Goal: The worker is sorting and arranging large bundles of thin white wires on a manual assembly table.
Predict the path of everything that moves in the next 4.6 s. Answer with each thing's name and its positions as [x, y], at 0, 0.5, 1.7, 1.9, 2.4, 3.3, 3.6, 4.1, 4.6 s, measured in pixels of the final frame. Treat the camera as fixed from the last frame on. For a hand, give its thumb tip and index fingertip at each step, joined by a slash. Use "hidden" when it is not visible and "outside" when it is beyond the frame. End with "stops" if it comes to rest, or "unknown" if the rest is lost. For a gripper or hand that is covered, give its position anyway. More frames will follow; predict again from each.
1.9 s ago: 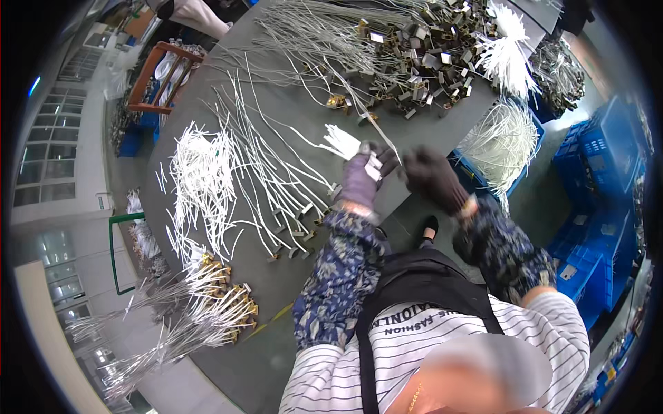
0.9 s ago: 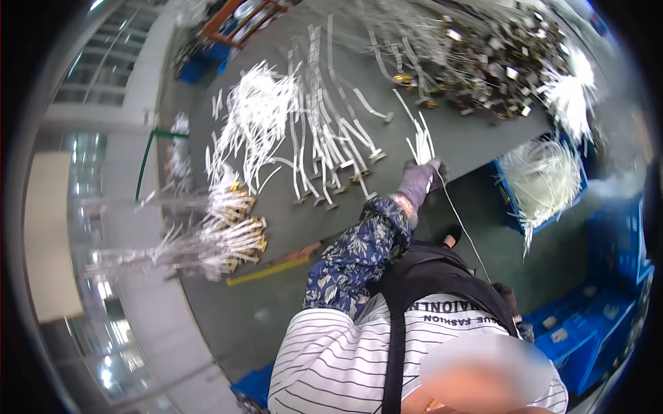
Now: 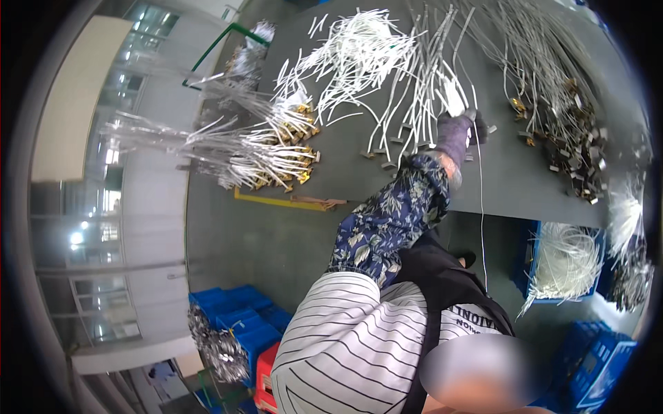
bunch of short white sleeves: [453, 99] [440, 101] [467, 122] [455, 120] [492, 129] [518, 138] [475, 112] [472, 108] [448, 91]
thin wire with metal bracket: [481, 186] [474, 204] [461, 116] [446, 111] hidden hidden hidden hidden hidden
thin wire with metal bracket: hidden hidden hidden hidden [546, 107] [520, 198] [499, 143] [473, 90] hidden
left hand: [477, 112]/[484, 120] [458, 112]/[463, 115] [475, 141]/[470, 144] [456, 131]/[448, 131] [508, 143]/[512, 153] [531, 155]/[527, 171] [506, 146]/[501, 153] [481, 121]/[477, 127] [465, 107]/[461, 115]
right hand: [501, 323]/[499, 320] [494, 326]/[493, 323] [502, 227]/[499, 223] [500, 169]/[513, 153] [540, 169]/[542, 177] [497, 317]/[499, 317] [506, 268]/[508, 264] [494, 152]/[502, 133] [527, 139]/[537, 135]

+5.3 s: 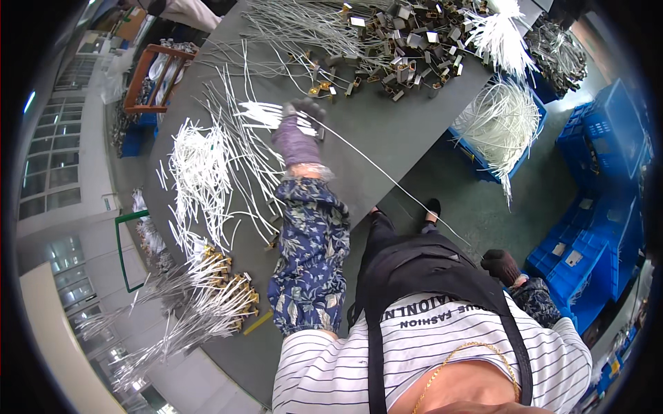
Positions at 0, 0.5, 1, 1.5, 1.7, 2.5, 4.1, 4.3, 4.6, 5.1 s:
bunch of short white sleeves: [271, 117] [377, 161] [284, 153] [325, 145] [297, 135] [333, 160] [331, 136] [323, 130] [248, 110] [301, 148]
thin wire with metal bracket: [381, 171] [371, 150] [262, 154] hidden hidden hidden hidden hidden hidden hidden
thin wire with metal bracket: hidden hidden hidden [346, 135] [384, 179] [347, 155] hidden hidden hidden hidden
thin wire with metal bracket: hidden hidden hidden hidden hidden hidden [333, 142] [361, 165] [351, 177] [336, 156]
left hand: [288, 104]/[297, 103] [381, 161]/[384, 159] [293, 162]/[296, 165] [340, 139]/[350, 139] [316, 129]/[329, 128] [357, 162]/[365, 163] [350, 137]/[361, 136] [339, 126]/[346, 130] [273, 104]/[283, 102] [334, 143]/[342, 143]
right hand: [485, 265]/[485, 265] [470, 245]/[470, 245] [329, 156]/[332, 126] [424, 212]/[425, 207] [481, 264]/[483, 263] [457, 227]/[460, 228] [416, 214]/[415, 213] [472, 237]/[475, 238] [489, 243]/[491, 242] [462, 230]/[465, 233]

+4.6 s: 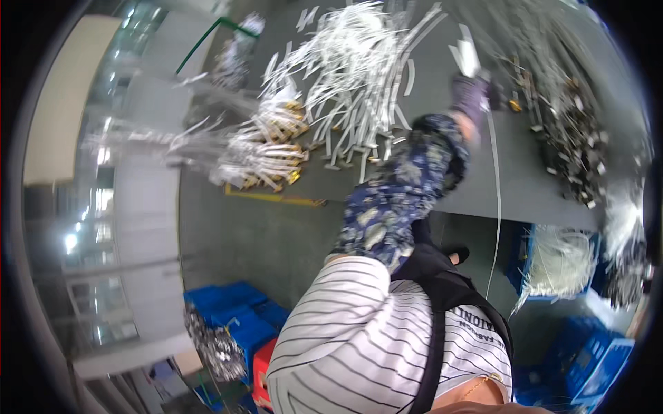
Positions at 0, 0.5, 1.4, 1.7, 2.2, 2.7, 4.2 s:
bunch of short white sleeves: [467, 58] [465, 121] [445, 103] [476, 104] [459, 59] [470, 91] [466, 115]
thin wire with metal bracket: [497, 181] [512, 156] [490, 71] stops
thin wire with metal bracket: hidden hidden [486, 72] [493, 170] [496, 178] [457, 215] [481, 157]
left hand: [488, 76]/[494, 84] [487, 145]/[491, 151] [465, 109]/[469, 115] [490, 114]/[494, 122] [478, 71]/[481, 78] [486, 101]/[487, 107] [487, 145]/[488, 152]
right hand: [484, 322]/[485, 323] [488, 294]/[486, 298] [495, 135]/[500, 133] [482, 292]/[480, 296] [479, 314]/[478, 314] [477, 321]/[476, 321] [484, 285]/[482, 289]

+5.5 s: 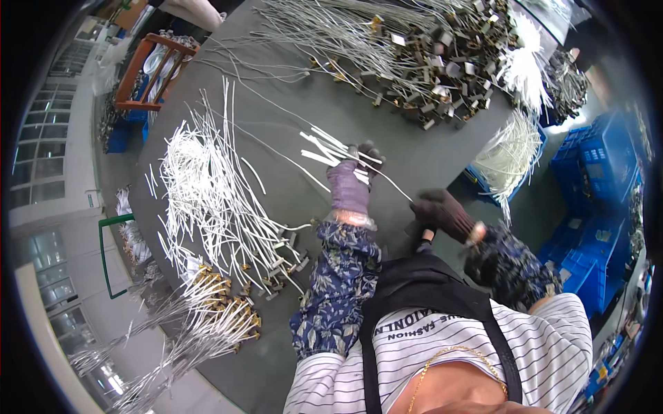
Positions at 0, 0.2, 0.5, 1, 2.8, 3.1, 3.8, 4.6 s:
bunch of short white sleeves: [330, 151] [304, 145] [303, 142] [270, 130] [317, 159] [344, 144] [286, 118] [303, 145]
thin wire with metal bracket: [326, 135] [395, 168] [410, 159] [405, 198] hidden hidden hidden hidden
thin wire with metal bracket: hidden hidden hidden hidden [322, 68] [372, 143] [401, 195] [378, 190]
left hand: [343, 147]/[348, 146] [321, 144]/[328, 146] [319, 139]/[326, 140] [287, 122]/[298, 125] [340, 158]/[348, 164] [365, 145]/[373, 148] [312, 107]/[320, 108] [334, 149]/[344, 145]
right hand: [413, 206]/[416, 209] [472, 262]/[476, 271] [489, 270]/[490, 274] [498, 282]/[499, 288] [383, 121]/[384, 118] [444, 245]/[440, 241] [488, 283]/[489, 278] [484, 281]/[485, 278]

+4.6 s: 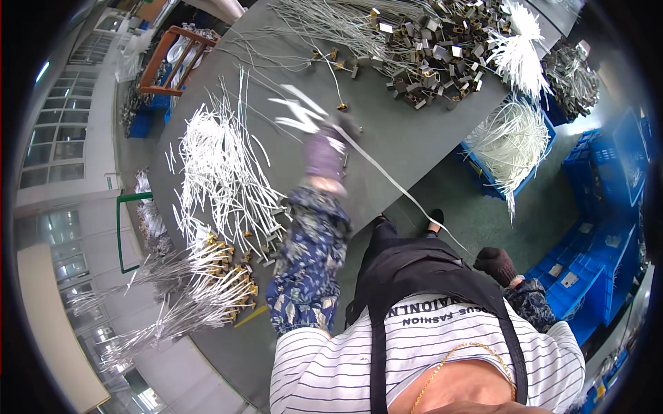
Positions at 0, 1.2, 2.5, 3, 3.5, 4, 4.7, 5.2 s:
bunch of short white sleeves: [302, 116] [331, 122] [289, 136] [260, 149] [291, 136] [291, 141] [334, 107] [276, 86]
thin wire with metal bracket: hidden [355, 108] [373, 197] [373, 198] [327, 145] hidden hidden hidden
thin wire with metal bracket: hidden hidden hidden hidden hidden hidden [384, 140] [390, 163]
left hand: [330, 120]/[340, 117] [344, 120]/[354, 121] [309, 125]/[319, 121] [275, 134]/[284, 130] [322, 133]/[331, 137] [306, 143]/[314, 147] [353, 109]/[359, 110] [296, 83]/[305, 82]
right hand: [479, 266]/[481, 264] [415, 208]/[413, 202] [493, 277]/[485, 274] [486, 261]/[487, 264] [438, 207]/[438, 204] [339, 91]/[351, 70] [458, 239]/[462, 239] [485, 266]/[486, 269]

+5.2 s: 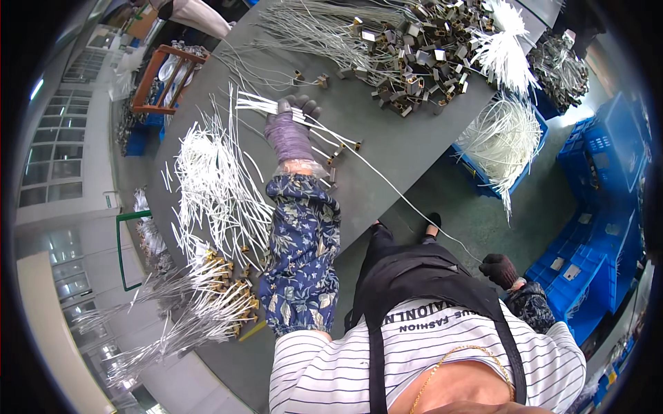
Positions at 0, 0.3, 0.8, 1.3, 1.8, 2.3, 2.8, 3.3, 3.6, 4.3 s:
bunch of short white sleeves: [262, 106] [266, 130] [260, 135] [319, 154] [309, 147] [279, 152] [325, 126] [236, 123] [234, 137] [245, 141]
thin wire with metal bracket: [378, 174] [365, 207] [369, 207] [335, 162] hidden hidden hidden hidden hidden hidden
thin wire with metal bracket: hidden hidden hidden hidden [271, 77] [273, 91] [346, 141] [370, 185] [365, 194] [351, 201]
left hand: [281, 101]/[290, 100] [289, 125]/[296, 125] [284, 140]/[290, 141] [331, 166]/[329, 172] [314, 158]/[316, 162] [292, 155]/[299, 158] [336, 130]/[344, 131] [252, 118]/[263, 115] [247, 132]/[259, 125] [266, 142]/[275, 144]
right hand: [482, 268]/[483, 271] [481, 275]/[483, 274] [480, 266]/[482, 268] [431, 219]/[432, 213] [339, 182]/[344, 161] [336, 95]/[329, 86] [421, 212]/[427, 215] [483, 255]/[487, 264] [481, 255]/[485, 264] [477, 254]/[482, 262]

